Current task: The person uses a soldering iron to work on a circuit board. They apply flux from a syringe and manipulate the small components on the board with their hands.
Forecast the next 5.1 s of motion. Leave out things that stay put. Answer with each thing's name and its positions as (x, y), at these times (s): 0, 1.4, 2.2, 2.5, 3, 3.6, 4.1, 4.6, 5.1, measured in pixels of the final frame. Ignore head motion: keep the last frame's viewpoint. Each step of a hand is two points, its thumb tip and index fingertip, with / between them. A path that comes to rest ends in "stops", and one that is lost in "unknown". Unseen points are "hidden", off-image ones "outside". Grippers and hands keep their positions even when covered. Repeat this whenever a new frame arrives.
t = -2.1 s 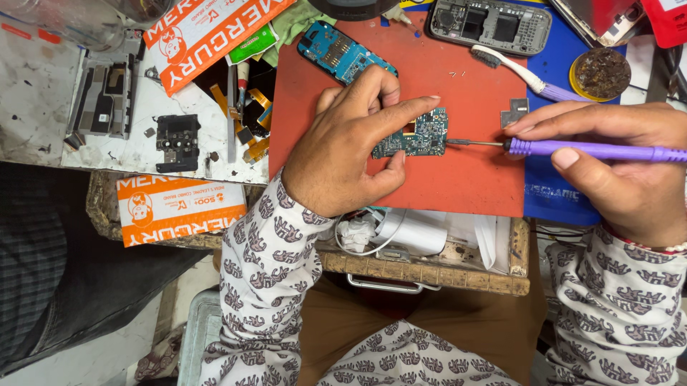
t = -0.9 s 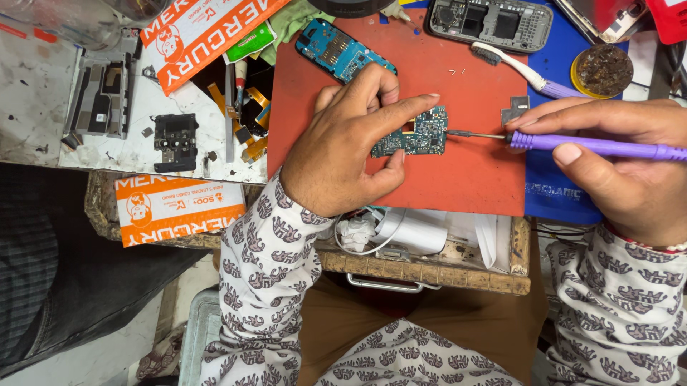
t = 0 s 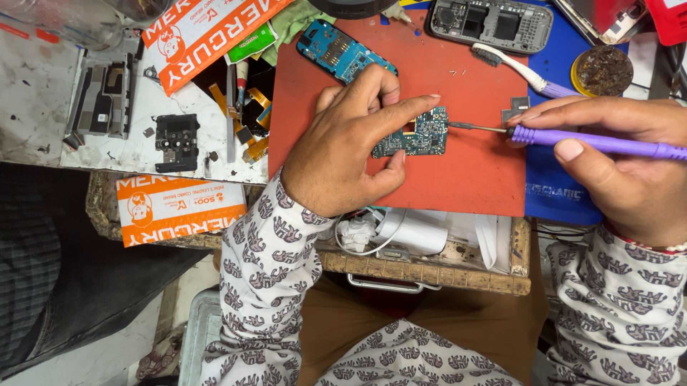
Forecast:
purple-handled soldering iron: (569, 140) (566, 142) (576, 141) (590, 126) (575, 118) (587, 131) outside outside outside
small dark green circuit board: hidden (414, 134) (414, 134) (417, 136) (431, 134) stops
right hand: (557, 137)/(540, 118) (552, 137)/(536, 119) (565, 142)/(545, 118) (604, 129)/(567, 96) (592, 118)/(551, 92) (562, 135)/(561, 111) outside (685, 115)/outside outside

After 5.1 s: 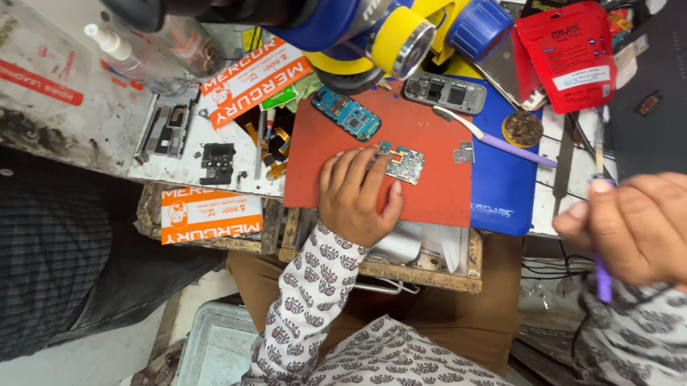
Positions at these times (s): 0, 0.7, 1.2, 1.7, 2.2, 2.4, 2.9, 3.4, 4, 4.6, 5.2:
purple-handled soldering iron: (602, 198) (564, 179) (523, 198) (525, 209) (498, 229) (485, 227) (572, 190) (528, 195) (514, 192) (531, 178) (497, 177)
clear flux syringe: hidden hidden hidden (299, 135) (405, 224) (424, 221) (495, 193) (468, 214) (457, 205) (450, 187) (343, 172)
left hand: (394, 184)/(384, 154) (393, 184)/(383, 151) (365, 94)/(359, 54) (376, 154)/(381, 134) (389, 186)/(388, 177) (407, 189)/(398, 182) (394, 195)/(384, 178) (393, 185)/(381, 129) (391, 182)/(379, 127) (398, 187)/(390, 147) (349, 176)/(341, 158)
right hand: (585, 193)/(603, 176) (548, 160)/(555, 153) (518, 187)/(527, 172) (515, 188)/(523, 176) (443, 279)/(462, 218) (440, 318)/(452, 228) (511, 206)/(548, 194) (488, 210)/(513, 205) (474, 204)/(494, 197) (462, 203)/(507, 185) (468, 239)/(473, 185)

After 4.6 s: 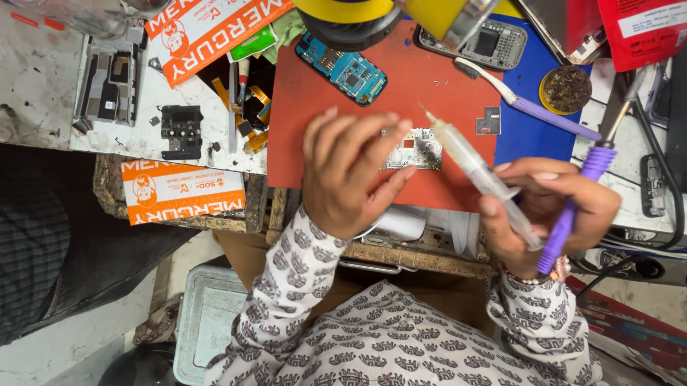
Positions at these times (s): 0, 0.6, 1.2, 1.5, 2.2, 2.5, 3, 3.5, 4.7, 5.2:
purple-handled soldering iron: (590, 174) (553, 176) (524, 172) (510, 171) (543, 160) (525, 171) (515, 190) (515, 191) (492, 227) (479, 224)
clear flux syringe: (482, 177) (345, 154) (320, 115) (291, 119) (305, 99) stops
left hand: (413, 170)/(410, 122) (351, 154)/(342, 132) (339, 113)/(333, 65) (317, 128)/(289, 78) (332, 150)/(288, 83) (335, 190)/(294, 122) (363, 294)/(352, 231) (392, 292)/(383, 239) (415, 182)/(400, 144) (409, 181)/(400, 146)
right hand: (490, 194)/(554, 179) (502, 253)/(515, 180) (526, 231)/(528, 165) (509, 219)/(515, 165) (528, 163)/(521, 148) (515, 167)/(510, 145) (490, 174)/(495, 165) (492, 174)/(496, 165) (472, 199)/(481, 188) (463, 200)/(471, 188)

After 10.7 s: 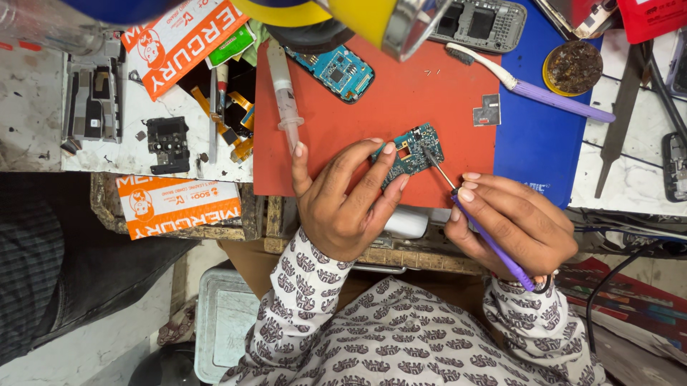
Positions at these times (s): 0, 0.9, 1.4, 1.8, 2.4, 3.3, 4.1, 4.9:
purple-handled soldering iron: (478, 222) (477, 220) (477, 220) (478, 221) (477, 221) (454, 217) (460, 214) (442, 216)
small dark green circuit board: (411, 152) (412, 152) (412, 152) (412, 152) (412, 152) (397, 148) (395, 150) (384, 147)
left hand: (400, 178)/(391, 146) (400, 179)/(390, 148) (401, 178)/(391, 147) (401, 178)/(391, 147) (402, 178)/(392, 146) (393, 171)/(376, 136) (399, 178)/(376, 133) (370, 166)/(364, 126)
right hand: (458, 199)/(463, 189) (458, 197)/(462, 188) (458, 198)/(464, 188) (460, 198)/(465, 188) (459, 197)/(466, 188) (447, 210)/(449, 185) (452, 204)/(458, 185) (436, 217)/(427, 192)

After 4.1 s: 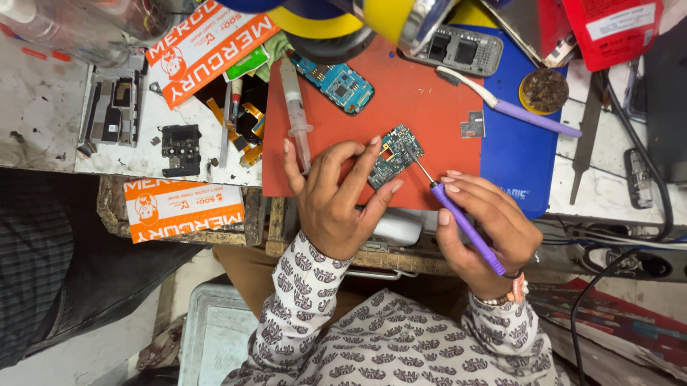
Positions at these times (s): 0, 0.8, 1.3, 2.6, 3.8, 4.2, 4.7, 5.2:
purple-handled soldering iron: (453, 211) (437, 214) (432, 210) stops
small dark green circuit board: (393, 155) (383, 153) (379, 150) (379, 149) (379, 148) (380, 148) (381, 148) hidden
left hand: (397, 181)/(376, 140) (371, 170)/(366, 133) stops
right hand: (445, 203)/(451, 185) (431, 216)/(423, 191) (430, 212)/(418, 188) stops

